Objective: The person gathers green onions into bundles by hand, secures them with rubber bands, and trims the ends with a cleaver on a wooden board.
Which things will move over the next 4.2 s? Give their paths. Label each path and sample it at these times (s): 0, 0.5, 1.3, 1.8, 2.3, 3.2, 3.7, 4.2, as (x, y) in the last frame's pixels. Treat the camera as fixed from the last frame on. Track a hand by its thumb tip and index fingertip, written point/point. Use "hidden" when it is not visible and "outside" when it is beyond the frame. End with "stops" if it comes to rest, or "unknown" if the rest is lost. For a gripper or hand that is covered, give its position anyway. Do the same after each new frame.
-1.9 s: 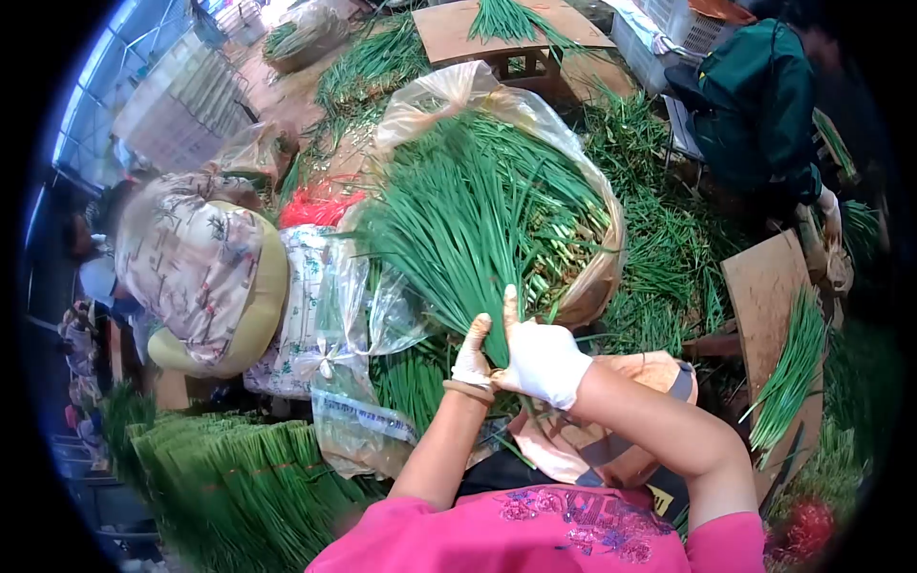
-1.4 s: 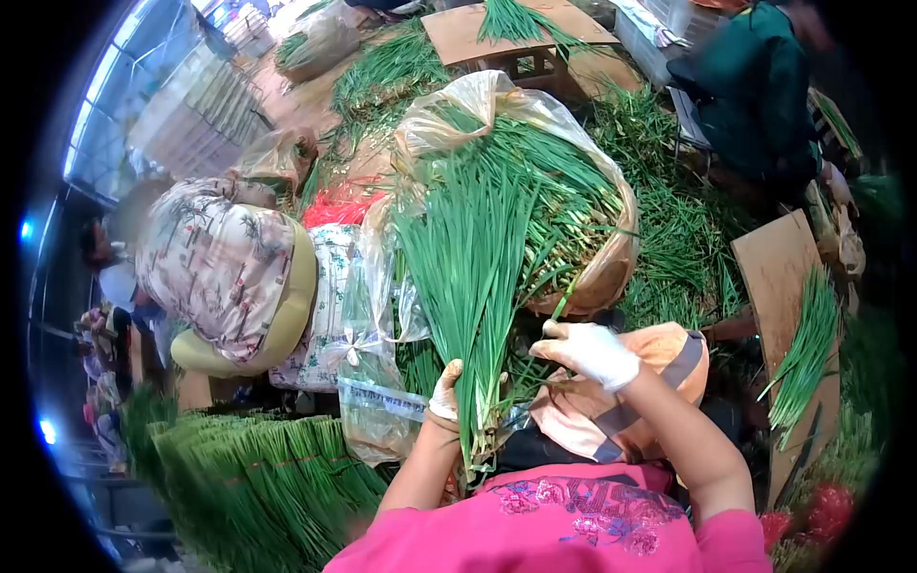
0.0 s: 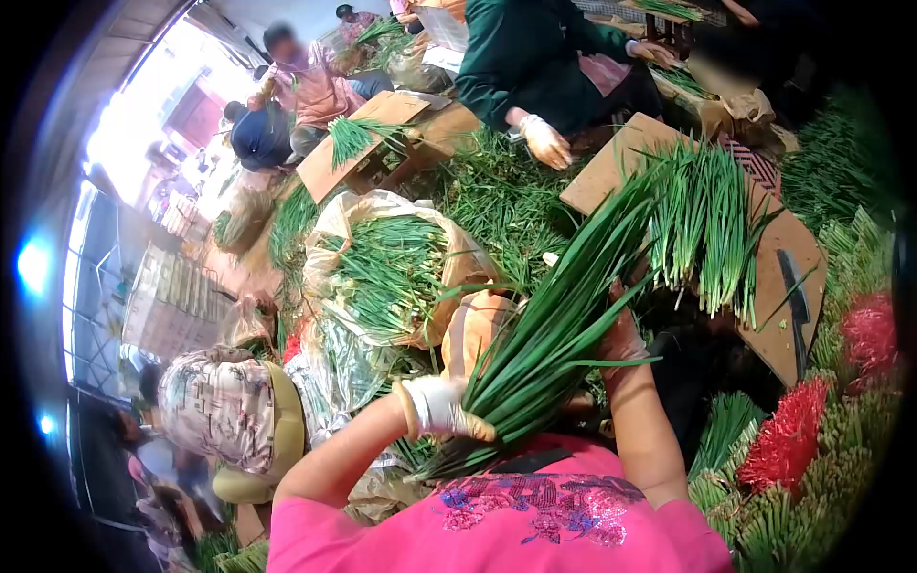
bunch of green onions: (552, 337) (585, 191) (584, 71) (522, 140) (459, 330) (459, 338) (445, 336) (475, 333)
left hand: (495, 438)/(498, 402) (602, 297)/(542, 138) (624, 113)/(605, 79) (512, 110)/(524, 70) (369, 276)/(390, 259) (386, 304)/(404, 283) (384, 288)/(398, 264) (410, 292)/(425, 277)
right hand: (616, 273)/(571, 265) (613, 117)/(582, 113) (567, 49)/(560, 57) (590, 70)/(548, 60) (738, 410)/(725, 412) (672, 340)/(656, 343) (554, 404)/(544, 408) (582, 366)/(575, 357)

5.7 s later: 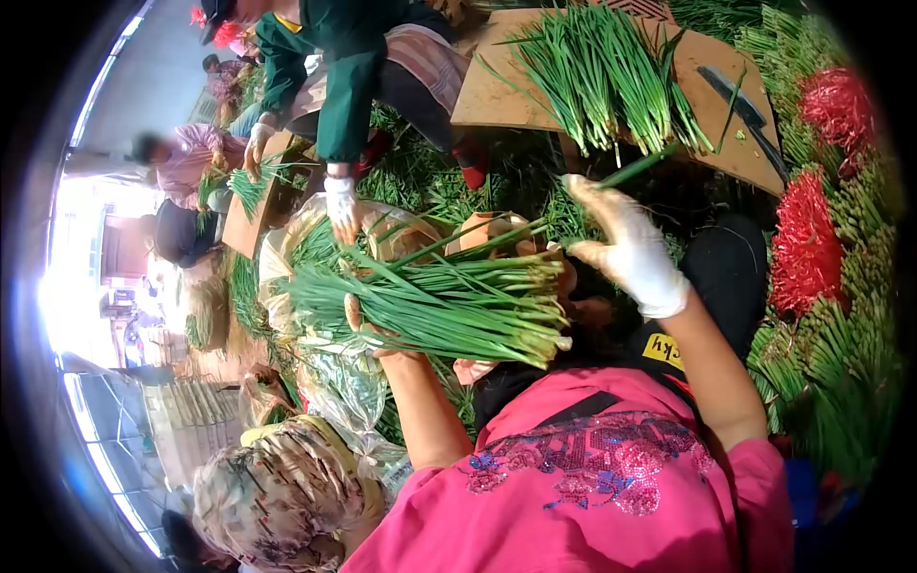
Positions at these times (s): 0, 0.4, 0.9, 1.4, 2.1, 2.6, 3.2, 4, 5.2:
bunch of green onions: (430, 305) (421, 318) (431, 309) (420, 321) (414, 328) (413, 333) (405, 322) (407, 288) (446, 274)
left hand: (348, 300)/(363, 264) (346, 312)/(353, 278) (350, 304)/(359, 271) (341, 317)/(346, 280) (328, 314)/(338, 279) (327, 318)/(335, 287) (331, 307)/(345, 275) (353, 271)/(364, 245) (367, 249)/(386, 222)
right hand: (581, 242)/(581, 193) (588, 222)/(584, 228) (639, 252)/(627, 259) (662, 223)/(654, 199) (523, 265)/(478, 245) (593, 246)/(595, 242) (604, 94)/(576, 97) (479, 226)/(467, 218) (645, 298)/(656, 300)

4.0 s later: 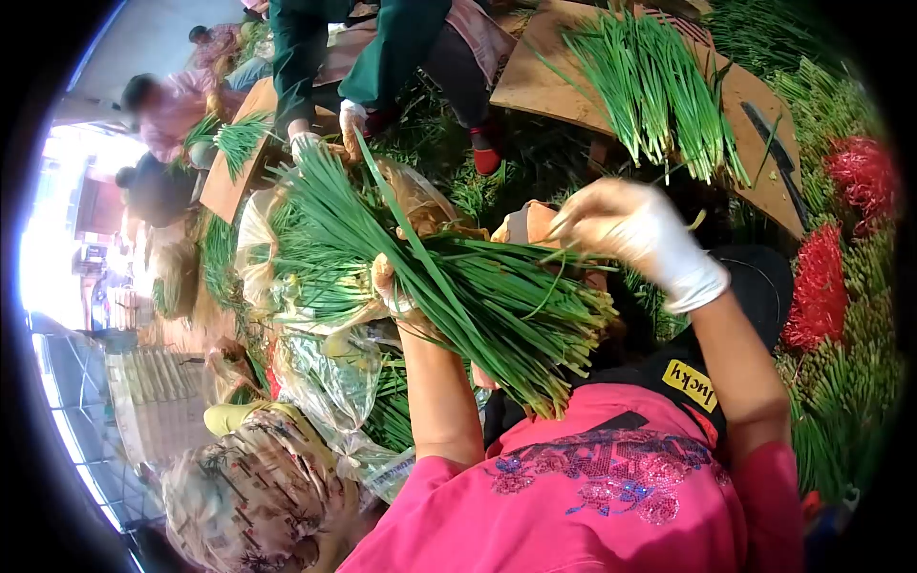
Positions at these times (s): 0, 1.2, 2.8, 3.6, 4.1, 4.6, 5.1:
bunch of green onions: (456, 286) (491, 272) (471, 245) (488, 237) (484, 245) (479, 250) (470, 244)
left hand: (387, 258)/(406, 226) (401, 231)/(431, 201) (437, 250)/(434, 214) (406, 241)/(432, 206) (397, 251)/(426, 219) (402, 254)/(432, 224) (402, 255)/(420, 224)
right hand: (581, 230)/(565, 218) (675, 318)/(683, 321) (673, 328)/(667, 340) (769, 255)/(766, 248) (673, 232)/(665, 239) (638, 274)/(645, 258) (750, 264)/(754, 260)

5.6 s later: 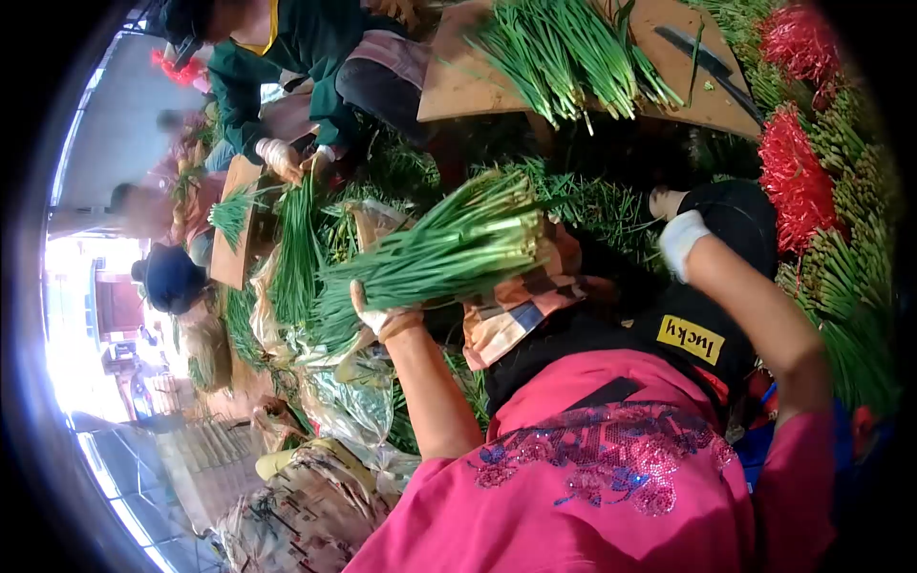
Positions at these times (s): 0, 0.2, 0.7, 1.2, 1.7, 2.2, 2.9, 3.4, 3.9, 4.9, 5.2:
bunch of green onions: (430, 258) (425, 266) (411, 280) (400, 226) (634, 135) (685, 155) (715, 166) (745, 165) (765, 155) (538, 15) (476, 48)
left hand: (352, 285)/(371, 244) (340, 278)/(359, 228) (329, 293)/(344, 260) (368, 210)/(393, 172) outside (530, 211)/(539, 176) (604, 225)/(609, 194) (456, 258)/(463, 237) (520, 246)/(520, 239) (411, 19)/(489, 18) (462, 96)/(445, 77)
right hand: (674, 258)/(674, 254) (651, 182)/(649, 172) (637, 212)/(641, 213) (451, 290)/(433, 167) (679, 43)/(650, 38) (751, 87)/(724, 68) (790, 93)/(760, 74) (823, 101)/(780, 73) (838, 101)/(805, 76) outside (516, 23)/(523, 17)

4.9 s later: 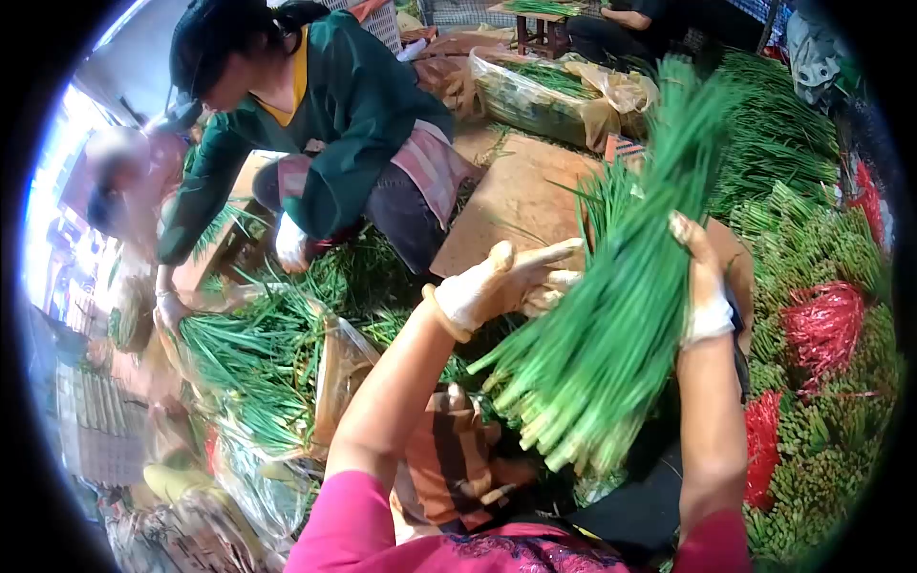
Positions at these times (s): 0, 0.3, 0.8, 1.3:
bunch of green onions: (630, 294) (529, 227) (520, 224) (518, 213)
left hand: (507, 241)/(577, 251) (490, 275)/(481, 237) (510, 270)/(474, 219) (526, 263)/(486, 215)
right hand: (677, 215)/(649, 206) (584, 223)/(591, 212) (529, 269)/(558, 238) (536, 279)/(545, 269)

